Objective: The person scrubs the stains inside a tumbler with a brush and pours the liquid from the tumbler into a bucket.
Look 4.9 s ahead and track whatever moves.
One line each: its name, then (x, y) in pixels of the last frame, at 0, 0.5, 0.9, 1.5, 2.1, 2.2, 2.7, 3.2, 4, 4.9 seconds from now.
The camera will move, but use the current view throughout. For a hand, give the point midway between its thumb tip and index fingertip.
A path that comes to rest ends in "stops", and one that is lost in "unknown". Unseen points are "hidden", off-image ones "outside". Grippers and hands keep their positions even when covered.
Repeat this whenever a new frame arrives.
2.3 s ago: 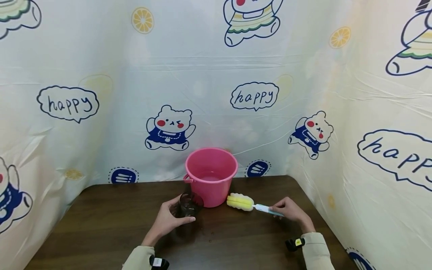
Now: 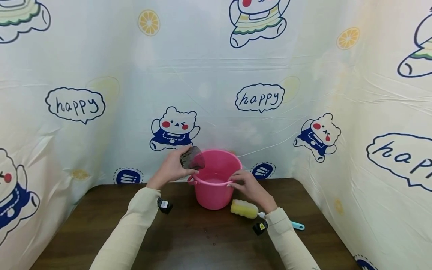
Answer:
dark translucent tumbler: (192, 158) (192, 158) (193, 159) (193, 158) (196, 159) (197, 159) (199, 160) (199, 161) (184, 158) (170, 198)
left hand: (188, 159) (188, 158) (189, 158) (189, 158) (192, 159) (193, 159) (195, 159) (196, 159) (181, 156) (164, 196)

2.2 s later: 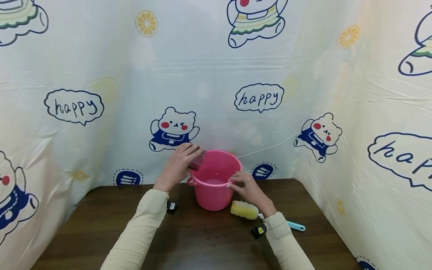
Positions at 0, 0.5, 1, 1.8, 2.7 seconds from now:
dark translucent tumbler: (196, 160) (198, 161) (199, 162) (183, 159) (170, 199)
left hand: (192, 160) (194, 159) (195, 160) (180, 157) (163, 198)

